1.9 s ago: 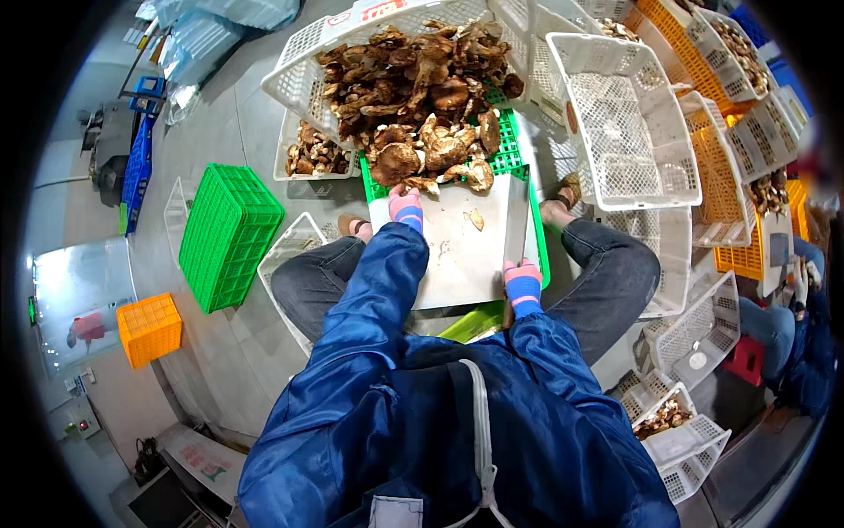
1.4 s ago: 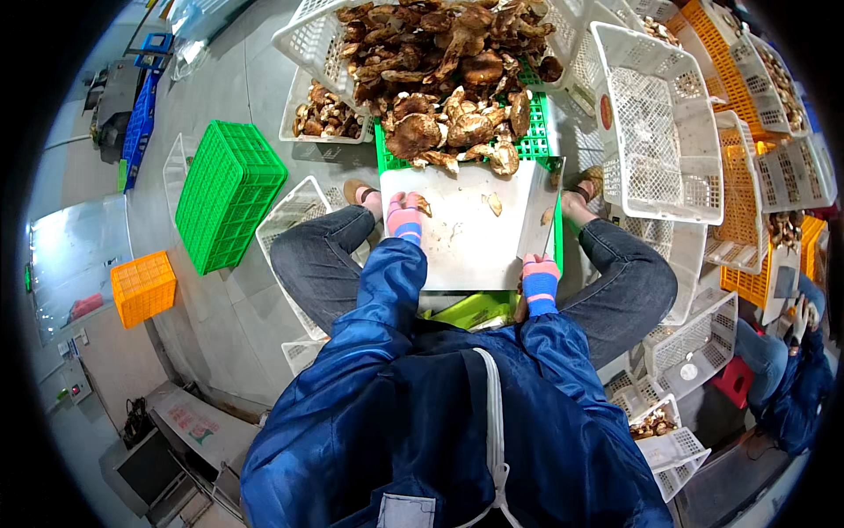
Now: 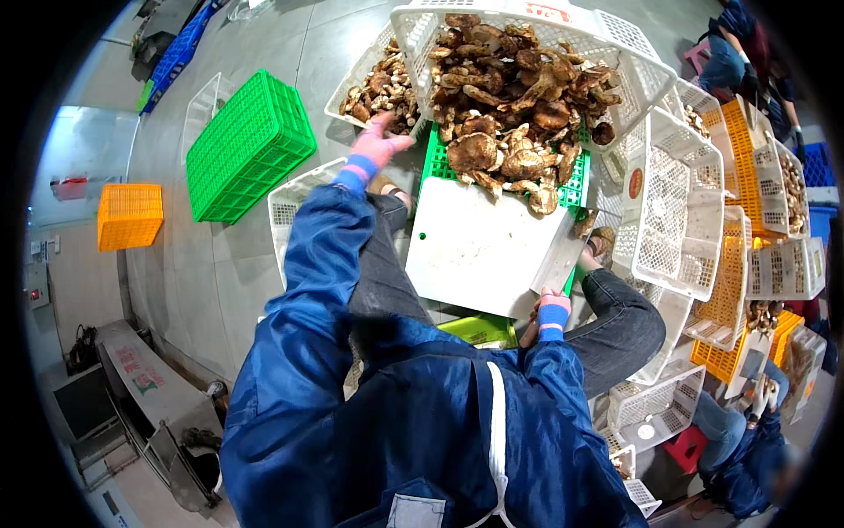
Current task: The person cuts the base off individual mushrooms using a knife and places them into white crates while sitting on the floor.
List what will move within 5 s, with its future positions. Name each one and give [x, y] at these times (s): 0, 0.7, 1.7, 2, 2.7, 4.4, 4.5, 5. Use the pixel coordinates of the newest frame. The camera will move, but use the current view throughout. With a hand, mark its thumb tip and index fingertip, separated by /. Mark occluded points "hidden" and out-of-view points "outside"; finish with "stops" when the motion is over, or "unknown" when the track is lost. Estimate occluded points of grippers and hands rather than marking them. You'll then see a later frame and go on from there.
steel cleaver: [564, 251] [563, 253] [563, 247] [569, 245] [565, 244] [499, 252] [491, 250] [483, 239]
large brown-capped mushroom: [472, 154] [486, 224] [478, 270] [486, 283] [457, 264] [466, 230] stops
left hand: [411, 140]/[391, 114] [456, 235]/[467, 225] [489, 254]/[494, 245] [486, 255]/[506, 245] [475, 249]/[474, 244] [451, 226]/[437, 210] [442, 220]/[433, 212] [452, 222]/[445, 208]
right hand: [546, 289]/[543, 292] [543, 286]/[540, 292] [539, 282]/[535, 286] [542, 283]/[541, 283] [541, 284]/[541, 282] [510, 301]/[512, 307] [508, 300]/[511, 302] [497, 279]/[502, 281]

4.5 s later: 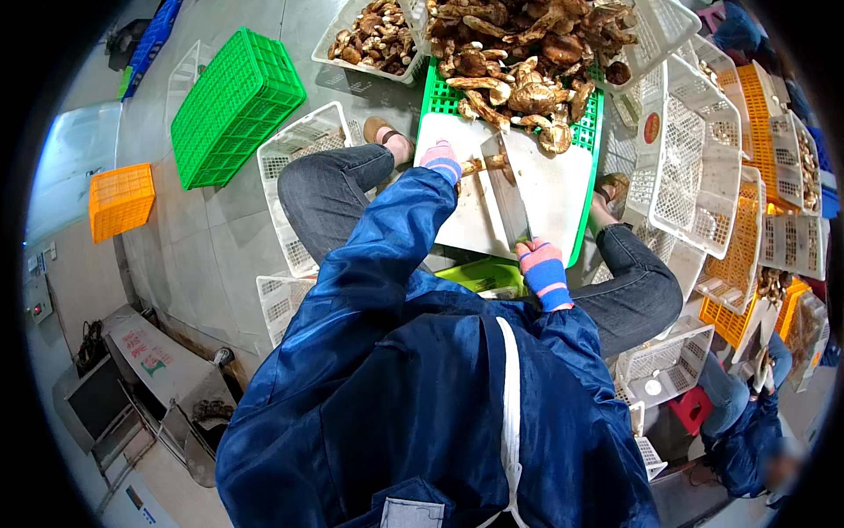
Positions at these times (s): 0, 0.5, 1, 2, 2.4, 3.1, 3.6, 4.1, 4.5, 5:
steel cleaver: [505, 190] [496, 178] [510, 182] [517, 188] [520, 189] [522, 190] [513, 185] [515, 190] [508, 191] [517, 186]
large brown-capped mushroom: [473, 166] [476, 165] [467, 174] [481, 203] [484, 194] [483, 193] [481, 210] [482, 196] stops
left hand: [452, 158]/[442, 150] [463, 160]/[454, 146] [464, 187]/[443, 165] [482, 219]/[467, 189] [466, 192]/[465, 180] [459, 200]/[462, 178] [482, 188]/[481, 181] [481, 201]/[467, 181] [472, 197]/[462, 187] [465, 215]/[471, 186]
right hand: [523, 244]/[526, 247] [512, 222]/[516, 225] [524, 231]/[528, 234] [526, 236]/[531, 238] [528, 236]/[530, 237] [525, 234]/[533, 234] [522, 233]/[528, 233] [523, 236]/[529, 239] [514, 238]/[519, 240] [518, 234]/[522, 243]

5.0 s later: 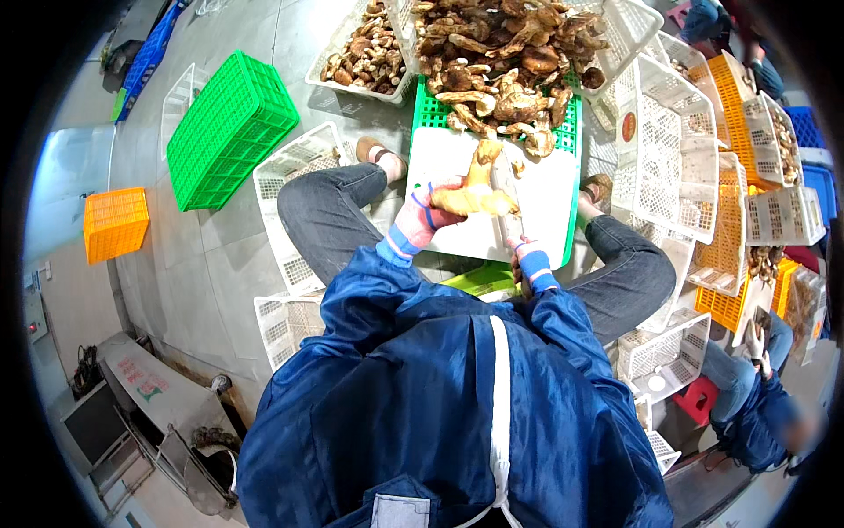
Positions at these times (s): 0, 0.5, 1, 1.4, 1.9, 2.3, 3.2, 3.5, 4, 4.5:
steel cleaver: [505, 191] [507, 178] [516, 190] [507, 197] [499, 213] [499, 198] [492, 207] [493, 213] [491, 213] [467, 199]
large brown-capped mushroom: [476, 191] [495, 200] [480, 198] [486, 201] [488, 202] [482, 198] [486, 194] [487, 202] [489, 204] [470, 189]
left hand: [460, 214]/[464, 188] [461, 212]/[478, 184] [470, 216]/[466, 203] [470, 212]/[471, 207] [476, 213]/[472, 208] [478, 215]/[470, 206] [481, 210]/[476, 205] [474, 207]/[474, 206] [473, 208]/[475, 209] [457, 207]/[452, 206]
right hand: [511, 237]/[514, 245] [507, 240]/[512, 246] [519, 249]/[530, 249] [514, 259]/[530, 248] [521, 272]/[529, 263] [515, 253]/[523, 252] [517, 268]/[525, 259] [521, 272]/[525, 262] [523, 265]/[529, 254] [501, 239]/[504, 228]

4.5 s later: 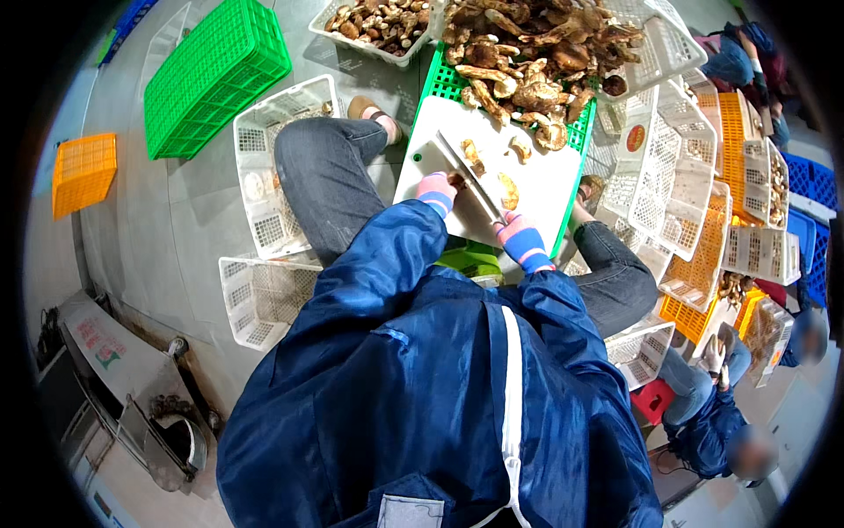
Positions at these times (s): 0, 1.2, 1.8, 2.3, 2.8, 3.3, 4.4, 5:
steel cleaver: [467, 178] [553, 195] [547, 184] [550, 189] stops
large brown-capped mushroom: [466, 166] [507, 150] [460, 156] [440, 160] [445, 175] stops
mushroom cap slice: hidden [456, 145] [482, 157] [504, 165] stops
left hand: [451, 183]/[446, 182] [500, 166]/[494, 147] [463, 135]/[466, 139] [439, 169]/[429, 150] [409, 142]/[401, 140] [418, 156]/[409, 148] [414, 155]/[405, 146] [412, 153]/[405, 146]
right hand: [497, 224]/[499, 212] [532, 227]/[530, 233] [523, 216]/[521, 222] [529, 219]/[526, 225] stops

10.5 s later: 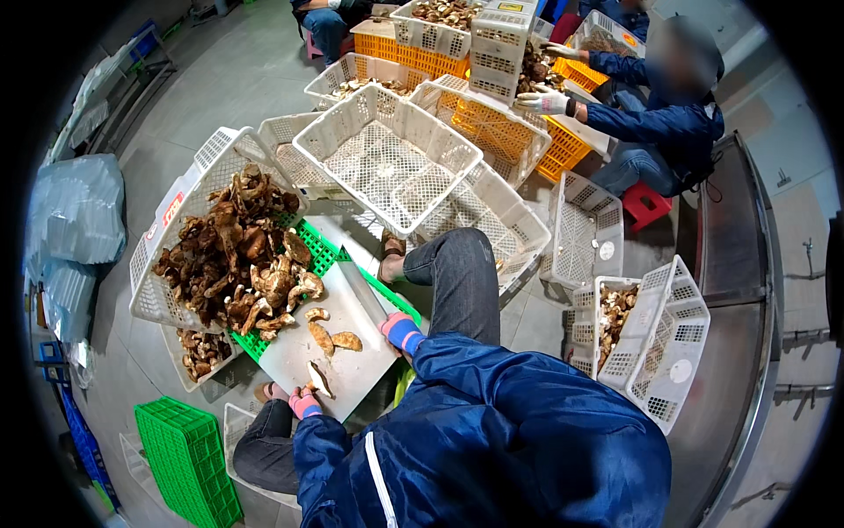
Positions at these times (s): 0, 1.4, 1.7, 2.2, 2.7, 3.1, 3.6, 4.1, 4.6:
steel cleaver: [363, 294] [363, 294] [367, 291] [331, 322] [329, 328] [321, 360] [324, 363] [328, 375] [334, 383]
left hand: [306, 389]/[297, 388] [306, 388]/[298, 388] [304, 386]/[294, 386] [329, 382]/[310, 378] [328, 371]/[315, 360] [334, 378]/[329, 380] stops
right hand: [379, 322]/[387, 323] [378, 323]/[388, 323] [382, 321]/[388, 327] [373, 348]/[386, 344] [368, 345]/[376, 342] [364, 367]/[364, 358] [364, 363]/[364, 353] [372, 376]/[367, 367] [373, 376]/[368, 368]

